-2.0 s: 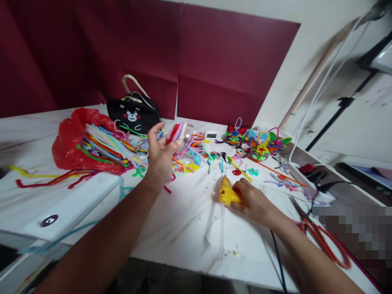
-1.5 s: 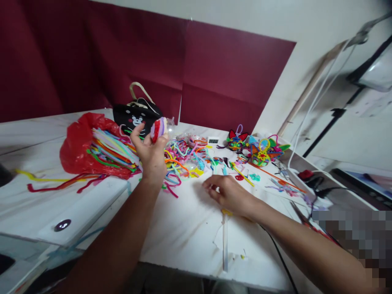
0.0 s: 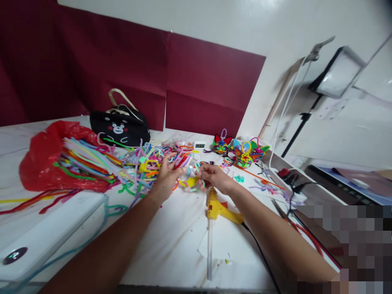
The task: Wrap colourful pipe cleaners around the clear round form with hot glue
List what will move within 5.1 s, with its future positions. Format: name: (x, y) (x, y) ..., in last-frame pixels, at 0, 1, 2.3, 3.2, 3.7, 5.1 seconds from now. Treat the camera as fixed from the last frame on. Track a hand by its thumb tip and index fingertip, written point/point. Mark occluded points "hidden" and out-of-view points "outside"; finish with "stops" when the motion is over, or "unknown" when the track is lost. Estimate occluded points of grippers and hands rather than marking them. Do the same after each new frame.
clear round form wrapped in red and lilac pipe cleaners: (183, 166) (197, 174) (201, 179) (202, 182) stops
mint green pipe cleaner: (197, 170) (211, 179) (212, 185) (210, 189) (211, 186) (214, 187)
left hand: (186, 168)/(178, 154) (204, 183)/(193, 159) (208, 189)/(198, 162) (209, 192)/(200, 164) (208, 189)/(198, 160) (205, 189)/(203, 162)
right hand: (194, 176)/(200, 176) (217, 181)/(216, 185) (217, 185)/(216, 189) (214, 189)/(213, 192) (218, 187)/(216, 188) (216, 192)/(222, 183)

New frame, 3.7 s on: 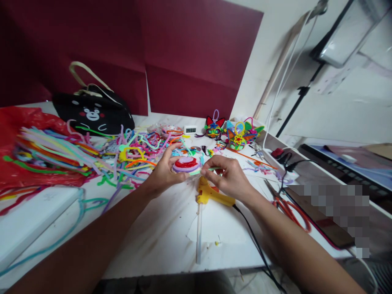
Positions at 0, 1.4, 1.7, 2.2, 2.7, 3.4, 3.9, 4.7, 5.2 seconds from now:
clear round form wrapped in red and lilac pipe cleaners: (187, 166) (188, 168) (187, 167) (188, 166) (189, 167) (190, 164) (191, 165) (192, 164) (193, 160)
left hand: (193, 176)/(183, 145) (188, 175)/(188, 146) (186, 172)/(186, 146) (187, 171)/(183, 143) (187, 175)/(181, 141) (187, 170)/(184, 146) (186, 169)/(185, 146) (186, 169)/(182, 143) (186, 166)/(178, 140)
right hand: (204, 172)/(203, 173) (201, 178)/(209, 168) (200, 174)/(204, 169) (201, 170)/(202, 173) (200, 176)/(203, 172) (202, 170)/(204, 170) (203, 169)/(204, 170) (202, 171)/(198, 165) (201, 168)/(198, 161)

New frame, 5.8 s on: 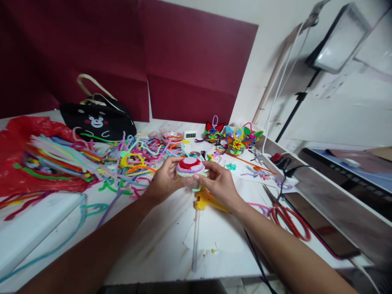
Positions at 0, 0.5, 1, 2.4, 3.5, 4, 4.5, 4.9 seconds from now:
clear round form wrapped in red and lilac pipe cleaners: (190, 167) (187, 167) (186, 167) (184, 165) (181, 163) stops
mint green pipe cleaner: (199, 176) (198, 175) (197, 175) (198, 175) (195, 170) (194, 166) stops
left hand: (195, 180)/(184, 161) (192, 176)/(179, 159) (191, 175)/(178, 158) (188, 172)/(182, 158) (183, 170)/(178, 157) (181, 168)/(176, 157) stops
right hand: (192, 176)/(197, 165) (194, 178)/(203, 168) (196, 177)/(200, 181) (202, 182)/(205, 182) (211, 169)/(210, 173) (214, 164)/(211, 168) (218, 162)/(213, 164) (214, 161)/(214, 167)

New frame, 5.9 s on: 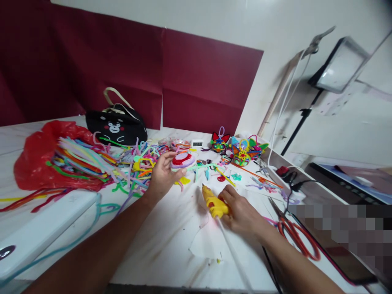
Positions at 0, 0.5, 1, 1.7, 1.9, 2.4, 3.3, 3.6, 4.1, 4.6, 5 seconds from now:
clear round form wrapped in red and lilac pipe cleaners: (183, 161) (188, 166) (190, 168) stops
yellow hot glue gun: (214, 204) (228, 192) (229, 191) (225, 192) (226, 192) (229, 191) (228, 192) (231, 190) (232, 186) (230, 191) (233, 188)
mint green pipe cleaner: (197, 167) (197, 174) (197, 177) stops
left hand: (187, 170)/(176, 156) (192, 175)/(180, 159) (195, 179)/(182, 160) stops
right hand: (226, 214)/(219, 206) (225, 206)/(226, 205) (224, 205)/(225, 205) (223, 207)/(220, 207) (223, 207)/(222, 209) (226, 204)/(227, 209) (224, 207)/(226, 211) (228, 203)/(230, 208) (228, 199)/(227, 202) (225, 206)/(228, 211) (228, 200)/(227, 203)

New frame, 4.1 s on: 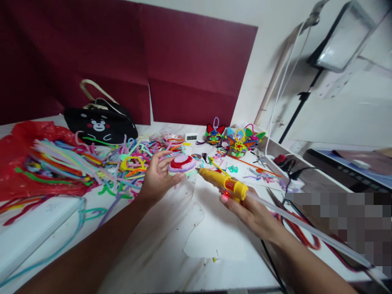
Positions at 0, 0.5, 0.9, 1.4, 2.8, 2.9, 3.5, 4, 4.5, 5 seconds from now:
right hand: (221, 197)/(220, 199) (218, 204)/(221, 209) (221, 197)/(220, 200) (222, 195)/(217, 191) (220, 201)/(223, 206) (220, 200)/(223, 206) (224, 194)/(219, 193) (224, 196)/(224, 202) (222, 200)/(223, 205) (220, 205)/(218, 208)

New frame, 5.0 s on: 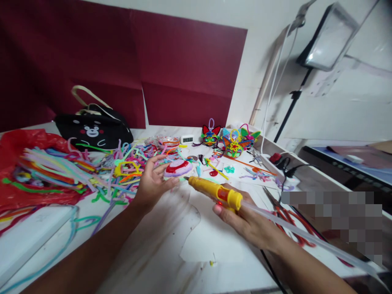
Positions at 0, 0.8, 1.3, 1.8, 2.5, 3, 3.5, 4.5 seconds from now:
clear round form wrapped in red and lilac pipe cleaners: (178, 169) (177, 168) (187, 177) (193, 183) (196, 185) (197, 190) (198, 191) (193, 189)
yellow hot glue gun: (215, 192) (209, 199) (210, 209) stops
mint green pipe cleaner: (184, 179) (195, 176) (209, 189) (207, 190) (205, 193) (203, 198) (201, 198) (200, 196)
left hand: (181, 180)/(166, 158) (176, 178)/(167, 157) (190, 189)/(175, 164) (196, 194)/(182, 168) (197, 194)/(187, 168) (192, 196)/(190, 170) (188, 196)/(193, 181) (200, 199)/(191, 181)
right hand: (214, 208)/(213, 210) (212, 208)/(213, 198) (214, 198)/(215, 186) (216, 187)/(217, 191) (214, 188)/(214, 192) (213, 200)/(218, 194) (214, 197)/(213, 194) (203, 201)/(208, 190)

